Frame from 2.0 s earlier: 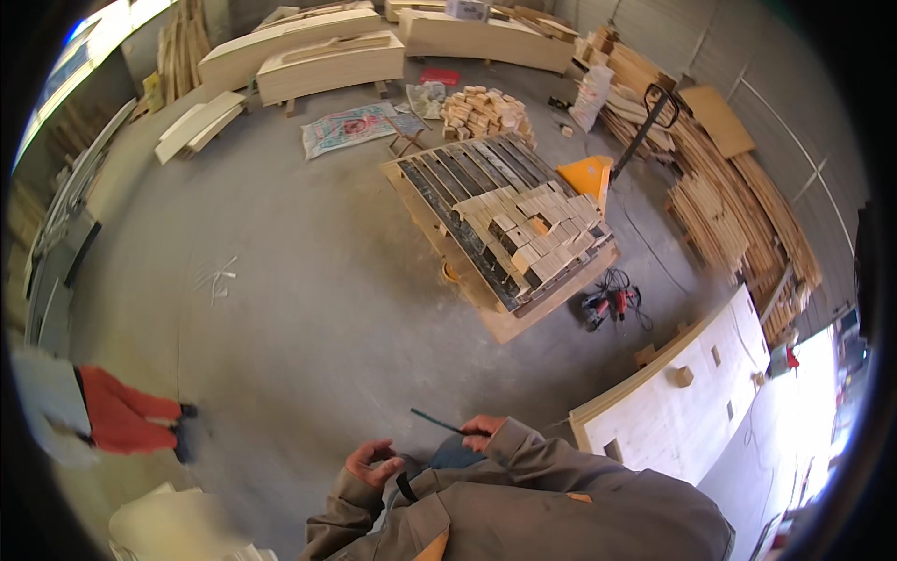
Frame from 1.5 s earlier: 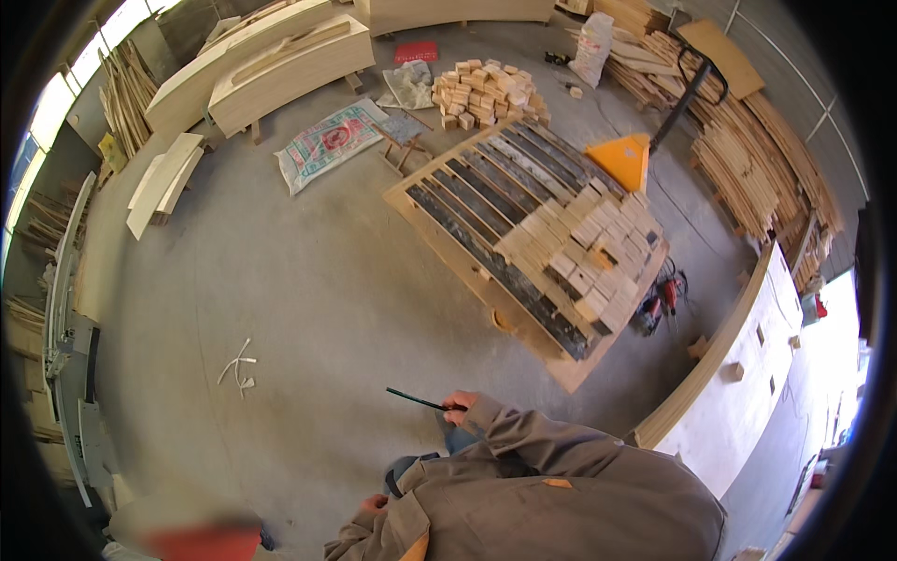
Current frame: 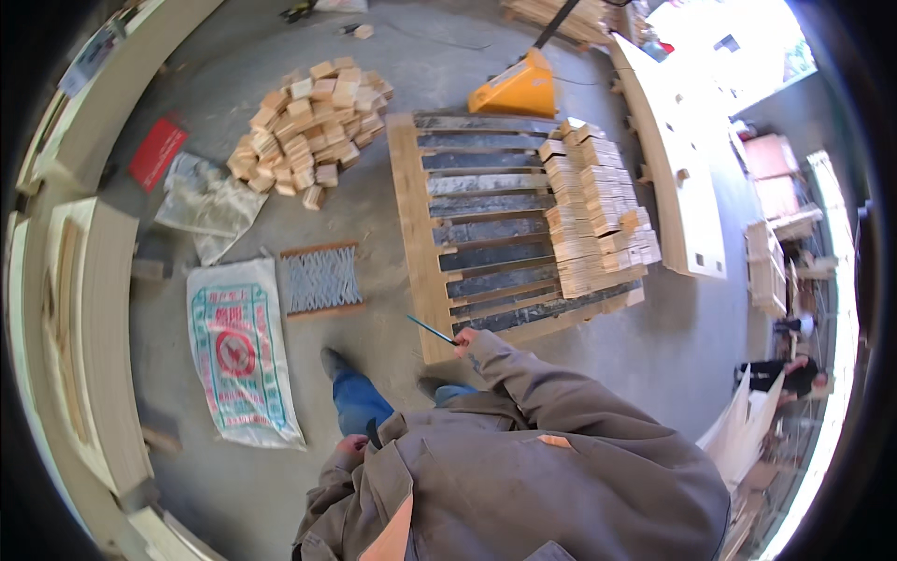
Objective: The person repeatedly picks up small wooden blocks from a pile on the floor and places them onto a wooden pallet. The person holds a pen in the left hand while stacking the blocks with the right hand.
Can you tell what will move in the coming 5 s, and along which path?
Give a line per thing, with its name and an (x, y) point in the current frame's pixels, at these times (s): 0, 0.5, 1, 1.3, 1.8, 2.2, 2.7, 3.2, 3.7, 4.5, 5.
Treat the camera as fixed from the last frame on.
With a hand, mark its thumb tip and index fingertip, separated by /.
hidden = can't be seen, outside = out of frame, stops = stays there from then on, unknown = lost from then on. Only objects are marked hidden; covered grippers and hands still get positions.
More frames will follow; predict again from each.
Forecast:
dark green pen: (435, 331) (371, 301) (314, 187) (304, 173) (272, 146) (297, 168) (310, 152) (320, 148) (297, 129) (318, 135) (312, 136)
folding stool with woven seat: (321, 279) (321, 279) (321, 279) (321, 279) (321, 279) (320, 282) (327, 286) (329, 253) (338, 224) stops
left hand: (374, 446)/(368, 439) (307, 358)/(302, 349) (321, 192)/(312, 189) (313, 163)/(317, 172) (278, 144)/(282, 148) (303, 167)/(305, 171) (314, 152)/(315, 154) (321, 152)/(321, 153) (301, 136)/(304, 134) (311, 137)/(313, 135) (315, 138)/(317, 139)
right hand: (453, 349)/(455, 341) (387, 322)/(388, 314) (333, 203)/(332, 200) (322, 188)/(320, 185) (322, 238)/(328, 233) (328, 268)/(334, 267) (326, 273)/(331, 273) (321, 250)/(323, 246) (359, 99)/(380, 93) (353, 99)/(364, 97) (346, 101)/(364, 100)

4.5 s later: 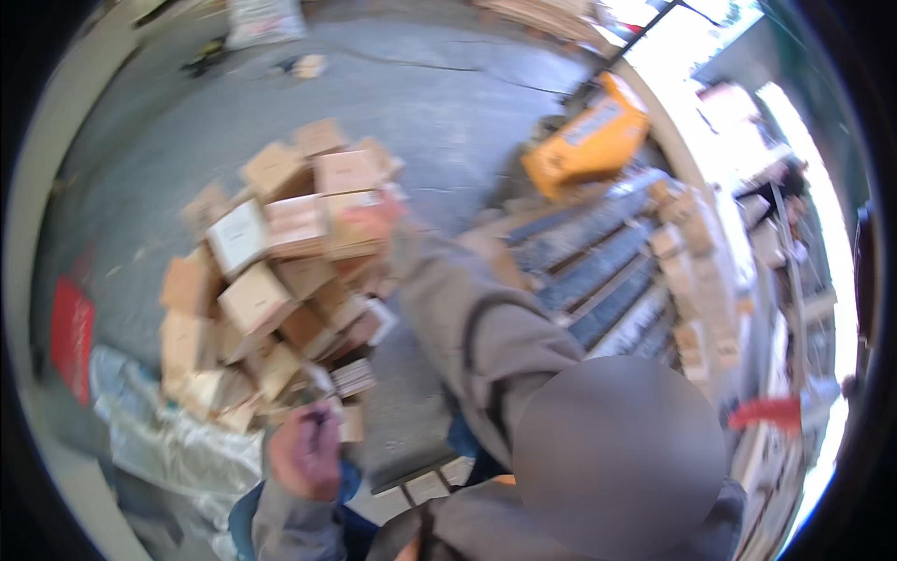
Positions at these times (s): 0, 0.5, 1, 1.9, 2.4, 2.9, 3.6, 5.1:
dark green pen: (325, 418) (306, 417) (298, 383) (273, 412) (312, 405) (367, 393) (343, 413) (324, 410)
light tan plywood block: (353, 224) (314, 254) (523, 244) (653, 289) hidden hidden hidden hidden
pinkish plywood block: (348, 171) (348, 171) (348, 171) (348, 171) (348, 171) (348, 171) (354, 192) (652, 270)
left hand: (314, 434)/(310, 423) (317, 423)/(318, 411) (312, 396)/(312, 391) (290, 414)/(286, 405) (315, 430)/(310, 427) (377, 409)/(371, 400) (354, 432)/(350, 425) (337, 422)/(330, 416)
right hand: (315, 232)/(328, 213) (310, 250)/(341, 228) (538, 234)/(550, 223) (649, 297)/(669, 286) (661, 286)/(663, 282) (532, 215)/(546, 181) (356, 220)/(373, 169) (641, 282)/(639, 277)

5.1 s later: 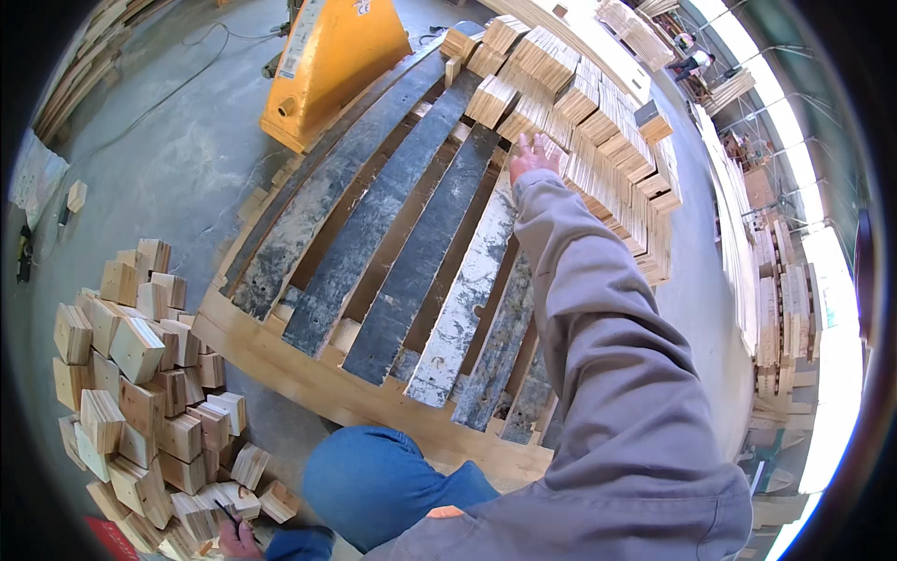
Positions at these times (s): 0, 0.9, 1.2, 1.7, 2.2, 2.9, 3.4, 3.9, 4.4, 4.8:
dark green pen: (228, 516) (235, 513) (233, 518) (231, 539) (233, 515) (234, 507) (235, 510) (235, 514) (235, 519) (229, 549)
pale cream plywood block: (137, 349) (137, 349) (137, 349) (136, 344) (141, 302) (507, 134) stops
left hand: (244, 521)/(238, 517) (248, 525)/(244, 520) (247, 532)/(238, 522) (242, 549)/(229, 541) (247, 529)/(238, 521) (246, 518)/(244, 513) (252, 520)/(245, 507) (252, 525)/(250, 523) (248, 536)/(239, 526) outside/(228, 557)
right hand: (517, 172)/(513, 164) (400, 197)/(405, 170) (191, 275)/(201, 224) (153, 332)/(159, 327) (165, 280)/(178, 259) (494, 136)/(533, 125) (480, 166)/(475, 134) (483, 160)/(484, 137) (198, 266)/(195, 209) (118, 415)/(85, 359)

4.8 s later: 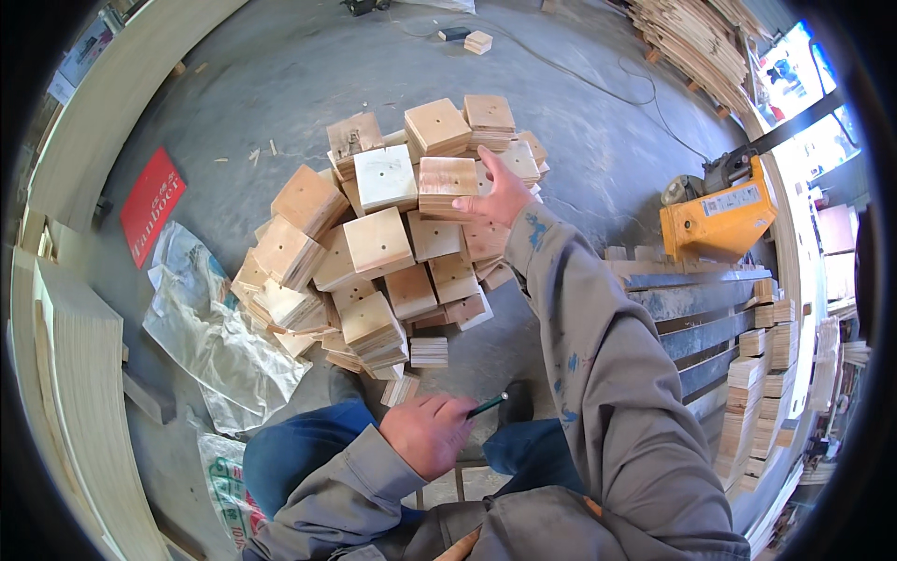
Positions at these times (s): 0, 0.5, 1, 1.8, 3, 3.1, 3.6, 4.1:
dark green pen: (485, 407) (467, 402) (443, 369) (432, 374) (485, 414) (463, 420) (421, 424) (417, 416)
red-grained plywood block: (447, 187) (517, 197) (726, 317) (741, 339) stops
left hand: (470, 426)/(471, 409) (455, 421)/(457, 404) (439, 388)/(440, 381) (436, 391)/(435, 375) (470, 430)/(472, 414) (460, 433)/(462, 418) (437, 436)/(438, 425) (435, 428)/(438, 419)
right hand: (460, 209)/(482, 150) (516, 228)/(539, 166) (708, 327)/(741, 304) (733, 346)/(739, 338) (501, 191)/(529, 153) (498, 168)/(531, 137) (493, 121)/(520, 118) (464, 121)/(482, 106)

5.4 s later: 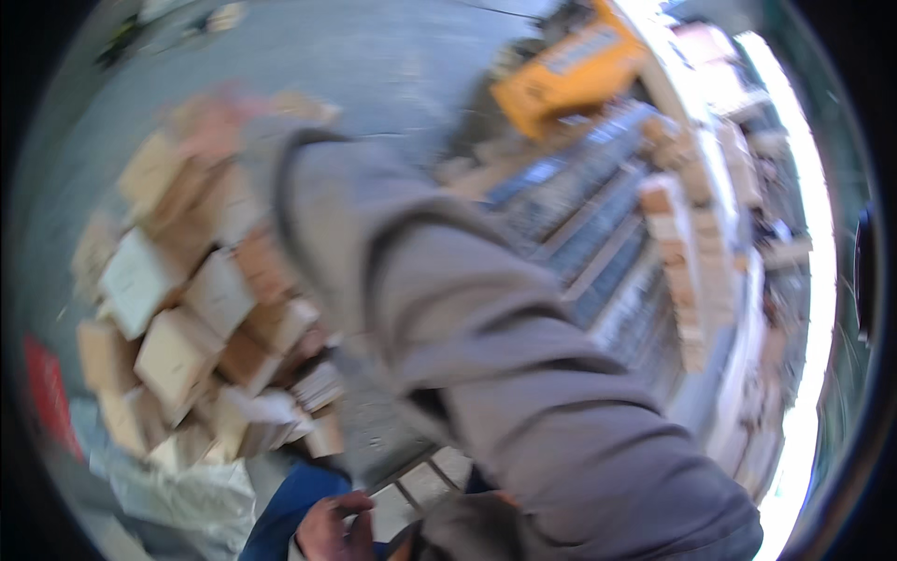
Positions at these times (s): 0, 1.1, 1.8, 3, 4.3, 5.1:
dark green pen: hidden (345, 446) (274, 410) (310, 408) (338, 423) (325, 418)
brown plywood block: (193, 118) (565, 261) (640, 300) (658, 309) stops
left hand: (381, 507)/(379, 499) (356, 460)/(353, 450) (286, 427)/(284, 422) (316, 429)/(315, 423) (353, 438)/(333, 419) (336, 435)/(328, 426)
right hand: (183, 158)/(205, 117) (609, 281)/(591, 265) (656, 318)/(650, 306) (661, 266)/(680, 244) (667, 233)/(671, 217) (667, 232)/(666, 220)

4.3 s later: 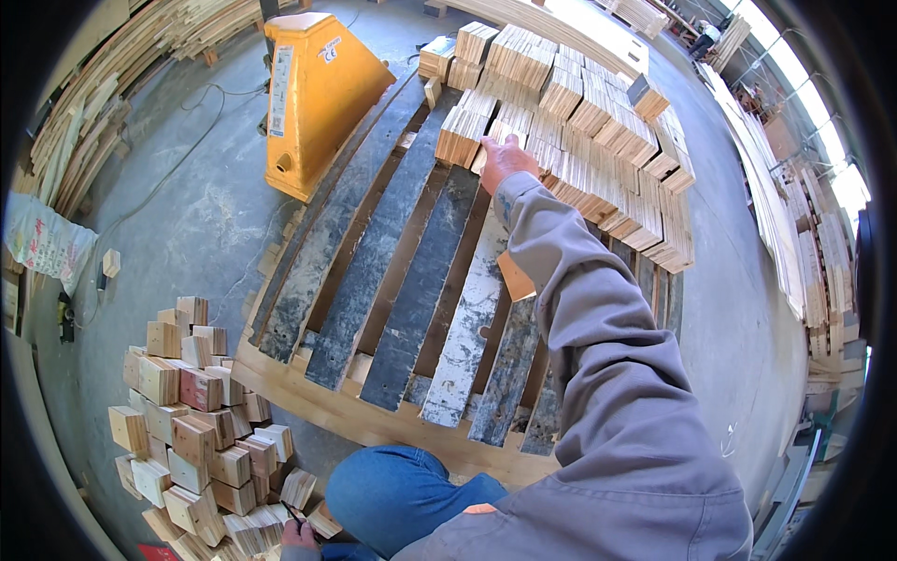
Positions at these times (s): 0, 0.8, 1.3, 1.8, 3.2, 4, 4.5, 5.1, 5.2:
brown plywood block: (517, 276) (517, 276) (517, 276) hidden (528, 267) (394, 165) (426, 91) (410, 94) hidden
left hand: (307, 524)/(296, 514) (308, 523)/(305, 518) (312, 520)/(305, 512) (313, 521)/(305, 515) (304, 519)/(303, 515) (311, 519)/(305, 513) (325, 521)/(310, 515) stops
right hand: (493, 166)/(489, 141) (496, 162)/(487, 150) (502, 157)/(494, 131) (440, 139)/(432, 127) (525, 293)/(527, 224) (414, 191)/(413, 123) (437, 91)/(441, 44) (407, 249)/(394, 211) (395, 258)/(379, 219)

